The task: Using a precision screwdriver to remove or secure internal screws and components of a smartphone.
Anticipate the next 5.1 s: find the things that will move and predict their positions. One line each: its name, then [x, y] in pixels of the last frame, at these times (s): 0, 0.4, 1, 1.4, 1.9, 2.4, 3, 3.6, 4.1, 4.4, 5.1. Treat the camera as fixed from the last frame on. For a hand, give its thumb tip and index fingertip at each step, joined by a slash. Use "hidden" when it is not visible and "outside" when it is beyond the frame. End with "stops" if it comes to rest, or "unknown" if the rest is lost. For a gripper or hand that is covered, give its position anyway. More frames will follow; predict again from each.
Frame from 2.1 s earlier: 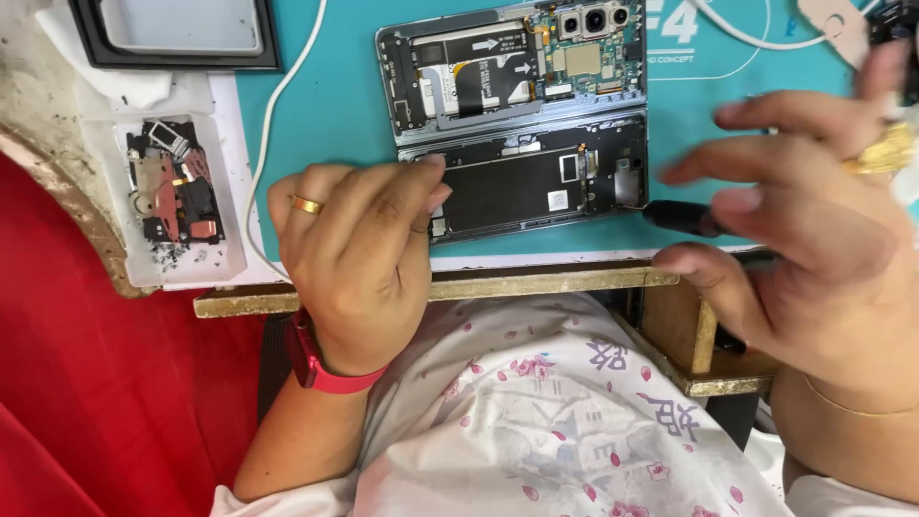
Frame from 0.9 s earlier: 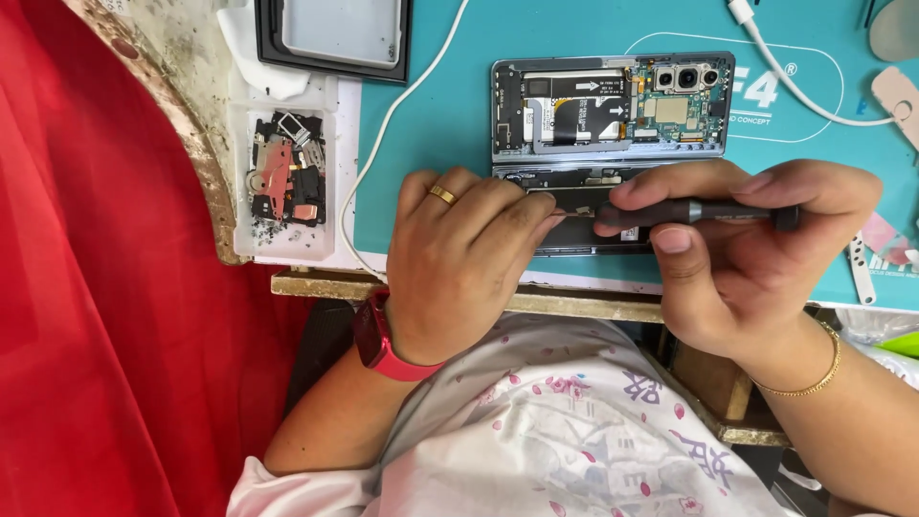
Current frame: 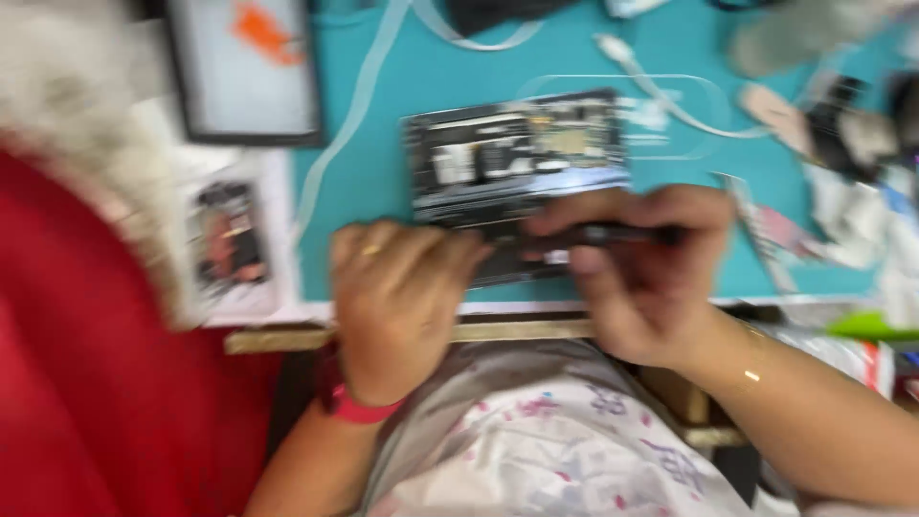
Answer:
black precision screwdriver: [609, 234] [576, 244] [584, 239] [588, 244] [589, 244] [594, 243] [587, 241] [585, 220] [520, 219] [537, 211] [516, 210]
left hand: [486, 250]/[478, 244] [473, 247]/[460, 246] [471, 244]/[462, 250] [460, 242]/[465, 245] [459, 240]/[463, 246] [464, 245]/[464, 249] [462, 242]/[463, 250] [470, 253]/[475, 267] [459, 260]/[475, 262] [475, 249]/[478, 255] [450, 236]/[448, 246]
right hand: [586, 257]/[642, 233] [572, 262]/[627, 240] [576, 259]/[631, 236] [582, 263]/[637, 241] [581, 262]/[636, 241] [584, 259]/[644, 239] [579, 260]/[635, 237] [587, 231]/[625, 198] [500, 248]/[511, 192] [540, 220]/[522, 178] [539, 221]/[535, 198]

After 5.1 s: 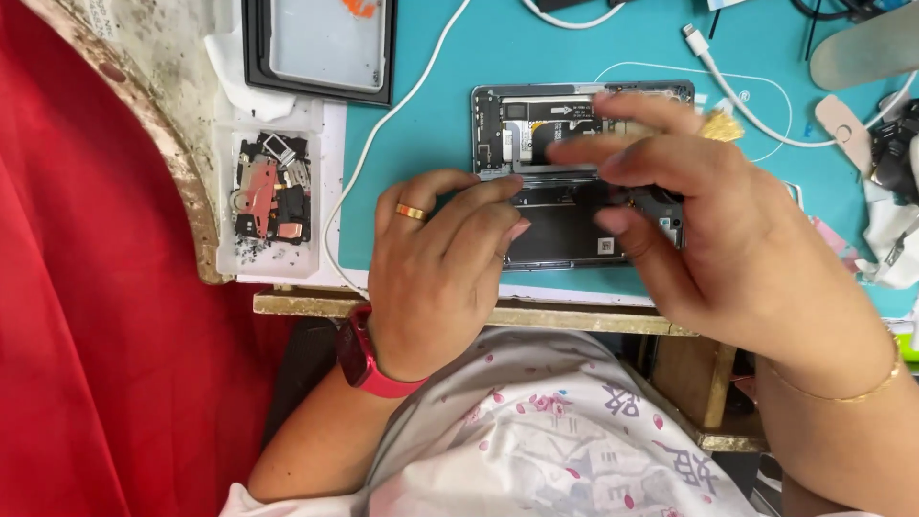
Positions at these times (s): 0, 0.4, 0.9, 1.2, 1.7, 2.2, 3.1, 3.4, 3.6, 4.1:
black precision screwdriver: [597, 192] [605, 195] [601, 239] [581, 270] [556, 271] [814, 212] [699, 221] stops
left hand: [513, 215]/[509, 225] [518, 222]/[517, 230] [503, 215]/[507, 224] [487, 205]/[497, 214] [491, 201]/[492, 212] [571, 218]/[558, 224] stops
right hand: [617, 207]/[624, 181] [564, 217]/[618, 189] [634, 225]/[622, 222] [599, 250]/[596, 242] [595, 233]/[577, 247] [878, 201]/[828, 167] [694, 234]/[748, 216] stops

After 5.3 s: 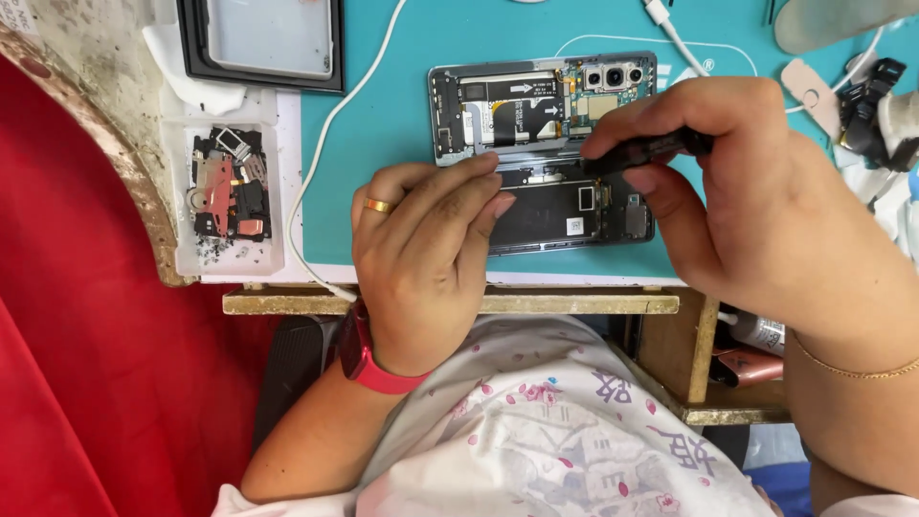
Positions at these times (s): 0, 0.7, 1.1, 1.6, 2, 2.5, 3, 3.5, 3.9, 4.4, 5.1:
black precision screwdriver: [640, 151] [699, 219] [693, 222] [694, 215] [705, 209] [682, 194] [628, 199] [647, 158] [647, 160] [639, 163] [678, 183]
left hand: [501, 190]/[501, 182] [576, 209]/[560, 198] [566, 196]/[556, 199] [559, 195]/[551, 203] [555, 196]/[546, 193] [498, 185]/[491, 183] [490, 187]/[490, 187] [488, 192]/[481, 196] [492, 189]/[482, 191] [490, 190]/[484, 186] [506, 202]/[489, 209]
right hand: [644, 166]/[658, 123] [682, 232]/[763, 224] [681, 237]/[760, 228] [682, 227]/[761, 215] [690, 218]/[773, 198] [676, 201]/[736, 180] [652, 194]/[601, 182] [599, 194]/[627, 142] [594, 188]/[660, 141] [590, 201]/[652, 155] [654, 200]/[737, 171]

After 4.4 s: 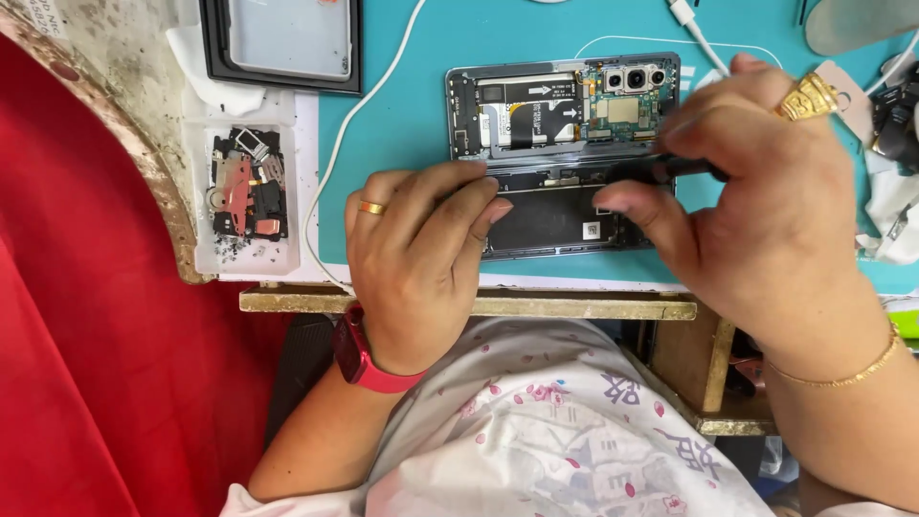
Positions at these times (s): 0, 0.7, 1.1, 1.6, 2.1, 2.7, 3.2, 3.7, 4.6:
black precision screwdriver: [655, 169] [695, 193] [628, 221] [630, 220] [658, 190] [576, 189] [517, 180] [529, 175] [590, 172]
left hand: [502, 194]/[496, 190] [518, 206]/[501, 213] [514, 209]/[500, 215] [513, 207]/[497, 216] [482, 207]/[476, 210] [457, 205]/[457, 206] [457, 202]/[455, 204] [457, 203]/[453, 196] [462, 211]/[454, 221]
right hand: [603, 208]/[668, 161] [670, 209]/[758, 181] [618, 239]/[687, 228] [619, 237]/[689, 225] [650, 200]/[721, 175] [579, 201]/[614, 152] [526, 191]/[516, 160] [519, 199]/[524, 162] [561, 199]/[642, 154]

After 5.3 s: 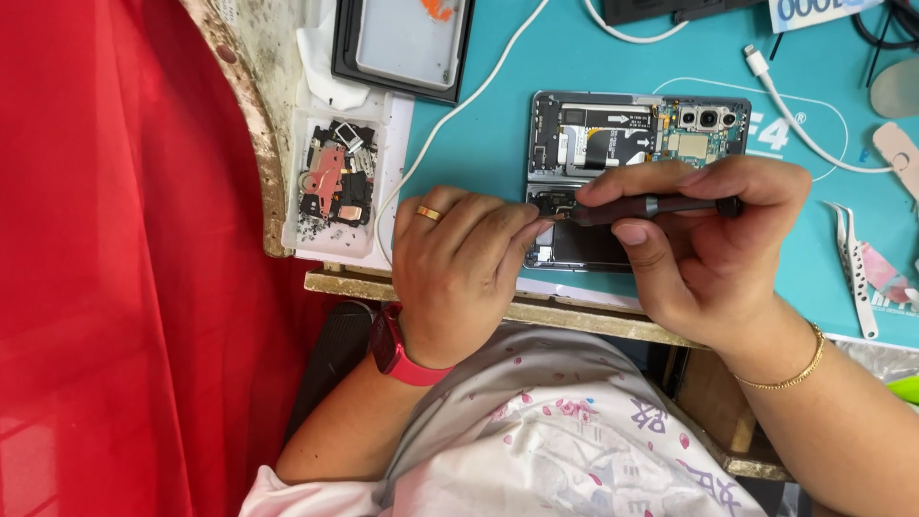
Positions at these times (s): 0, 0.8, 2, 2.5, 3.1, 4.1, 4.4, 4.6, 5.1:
black precision screwdriver: [649, 207] [650, 207] hidden hidden outside [682, 222] stops
left hand: [546, 214]/[530, 216] [530, 202]/[520, 207] [520, 216]/[501, 225] [521, 201]/[517, 208] [908, 248]/[852, 261] [548, 215]/[544, 220] stops
right hand: [631, 226]/[705, 204] [638, 220]/[693, 179] [591, 212]/[592, 167] [636, 187]/[579, 186] outside [686, 233]/[743, 207] [674, 227]/[730, 206] stops

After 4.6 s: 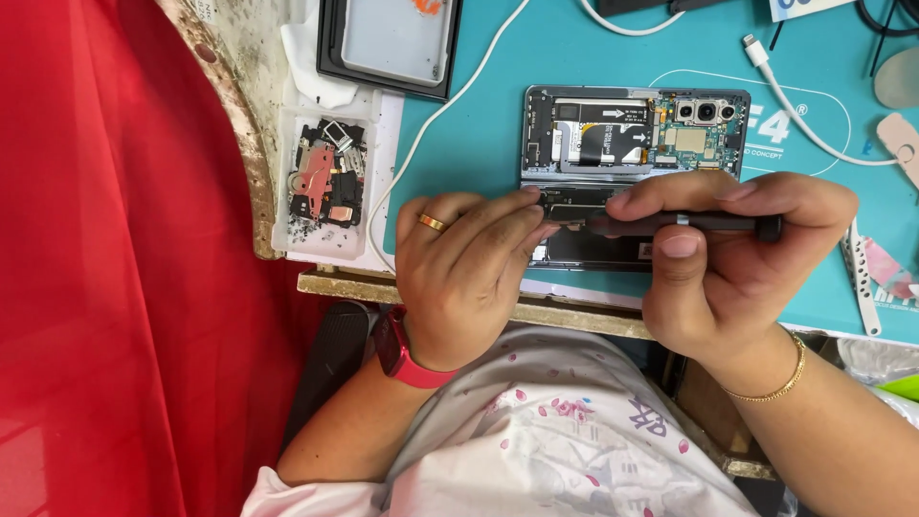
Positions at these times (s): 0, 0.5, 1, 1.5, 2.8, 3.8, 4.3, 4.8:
black precision screwdriver: [679, 221] [679, 218] [671, 217] [670, 218] hidden hidden hidden [700, 233]
left hand: [551, 218]/[538, 218] [547, 221]/[540, 218] [548, 219]/[538, 219] [549, 219]/[539, 217] [521, 230]/[510, 253] [528, 235]/[528, 249] [519, 240]/[521, 245] [537, 227]/[536, 235]
right hand: [682, 227]/[740, 211] [679, 229]/[737, 209] [671, 228]/[728, 206] [669, 228]/[729, 209] [590, 291]/[548, 296] [586, 303]/[531, 280] [591, 282]/[546, 276] [661, 251]/[759, 232]

